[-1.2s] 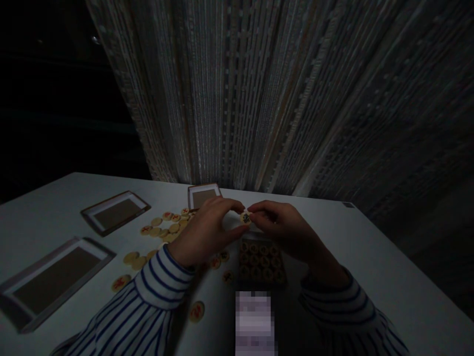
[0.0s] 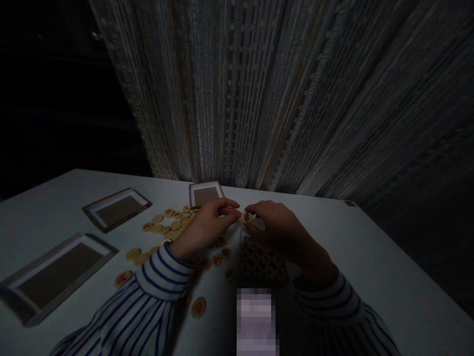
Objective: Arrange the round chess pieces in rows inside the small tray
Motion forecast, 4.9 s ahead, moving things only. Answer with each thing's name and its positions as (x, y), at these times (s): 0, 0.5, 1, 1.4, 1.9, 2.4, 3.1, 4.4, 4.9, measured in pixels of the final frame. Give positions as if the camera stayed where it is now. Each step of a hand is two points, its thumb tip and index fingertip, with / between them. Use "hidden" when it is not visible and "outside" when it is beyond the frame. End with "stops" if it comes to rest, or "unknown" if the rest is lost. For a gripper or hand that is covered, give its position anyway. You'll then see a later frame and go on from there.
round wooden chess piece: (247, 218) (249, 222) (251, 229) (249, 233) (249, 235) stops
left hand: (242, 212)/(241, 208) (235, 218)/(235, 209) (235, 220)/(233, 210) (234, 222)/(232, 212) (234, 223)/(232, 213) (235, 223)/(232, 213) (235, 225)/(233, 214) stops
right hand: (248, 224)/(244, 214) (250, 227)/(249, 220) (252, 232)/(250, 228) (251, 235)/(249, 231) stops

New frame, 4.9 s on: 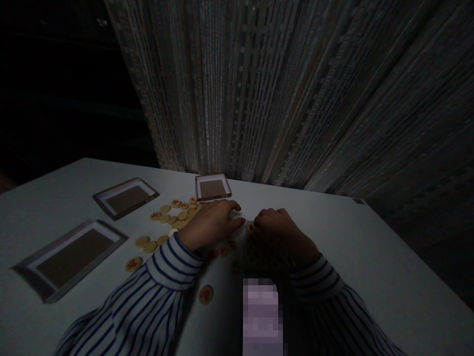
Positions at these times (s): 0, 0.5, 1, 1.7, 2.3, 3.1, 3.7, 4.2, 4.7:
left hand: (243, 218)/(240, 210) (241, 213)/(240, 210) (239, 199)/(238, 204) (173, 238)/(178, 227) (155, 232)/(161, 228) (183, 241)/(189, 237) (224, 236)/(227, 234) (236, 266)/(239, 256) (234, 274)/(241, 258)
right hand: (256, 226)/(257, 227) (264, 212)/(267, 217) (278, 226)/(279, 230) (290, 252)/(279, 239) (291, 252)/(282, 244) (295, 256)/(289, 247) (292, 257)/(282, 253) (292, 261)/(283, 254) (287, 261)/(279, 256)

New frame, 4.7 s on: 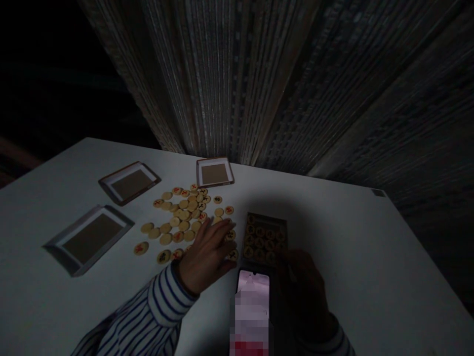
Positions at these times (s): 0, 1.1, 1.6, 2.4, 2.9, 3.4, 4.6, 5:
round wooden chess piece: (233, 255) (236, 242) (247, 219) (248, 214) (249, 211) stops
left hand: (230, 261)/(237, 247) (236, 246)/(239, 236) (246, 224)/(249, 216) (248, 221)/(249, 213) (247, 217)/(249, 211) (250, 213)/(252, 208) (246, 209)/(250, 212) (246, 209)/(252, 212)
right hand: (281, 260)/(273, 255) (281, 258)/(274, 253) (282, 252)/(276, 246) (251, 214)/(251, 212) (254, 215)/(250, 208) (255, 214)/(250, 209) (254, 220)/(250, 213) (255, 220)/(251, 215)

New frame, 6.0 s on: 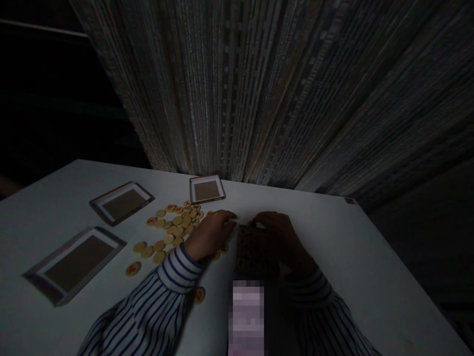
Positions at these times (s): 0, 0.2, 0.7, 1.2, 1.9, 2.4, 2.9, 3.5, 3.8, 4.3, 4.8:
right hand: (252, 231)/(252, 226) (254, 233)/(253, 227) (255, 235)/(255, 232) (256, 235)/(257, 231) (257, 232)/(256, 233) (257, 232)/(258, 233) (256, 233)/(258, 234) (259, 234)/(260, 234) (259, 233)/(260, 235) (260, 232)/(258, 234) (257, 231)/(256, 234)

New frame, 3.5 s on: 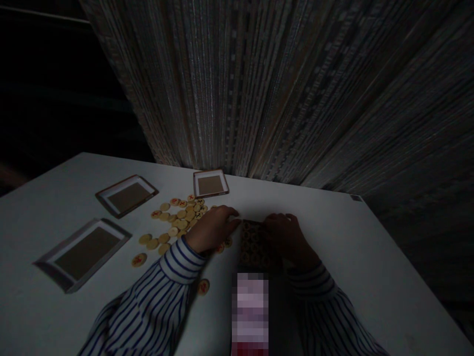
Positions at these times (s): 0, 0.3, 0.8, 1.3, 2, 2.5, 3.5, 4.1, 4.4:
left hand: (238, 219)/(239, 216) (238, 219)/(239, 215) (238, 220)/(239, 217) (238, 220)/(239, 216) (238, 220)/(239, 217) (238, 220)/(238, 217) (230, 206)/(233, 207) (226, 203)/(228, 206) (227, 211)/(227, 213)
right hand: (262, 229)/(263, 229) (263, 228)/(263, 230) (264, 227)/(261, 229) (261, 227)/(260, 229) (262, 227)/(260, 228) (263, 226)/(261, 227) (278, 211)/(275, 214) (271, 210)/(268, 210) (264, 215)/(261, 212)

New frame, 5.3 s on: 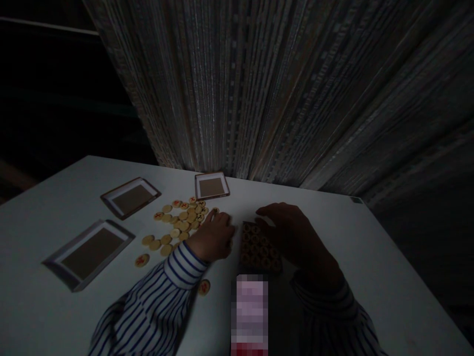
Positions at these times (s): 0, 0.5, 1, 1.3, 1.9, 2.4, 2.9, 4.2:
round wooden chess piece: (230, 242) (233, 237) (235, 232) (237, 229) (241, 223) (244, 221) (249, 218) (253, 211)
left hand: (229, 243)/(231, 237) (229, 242)/(230, 236) (231, 242)/(230, 237) (234, 239)/(234, 237) (240, 231)/(243, 223) (242, 228)/(246, 220) (248, 226)/(253, 219) (247, 214)/(251, 208)

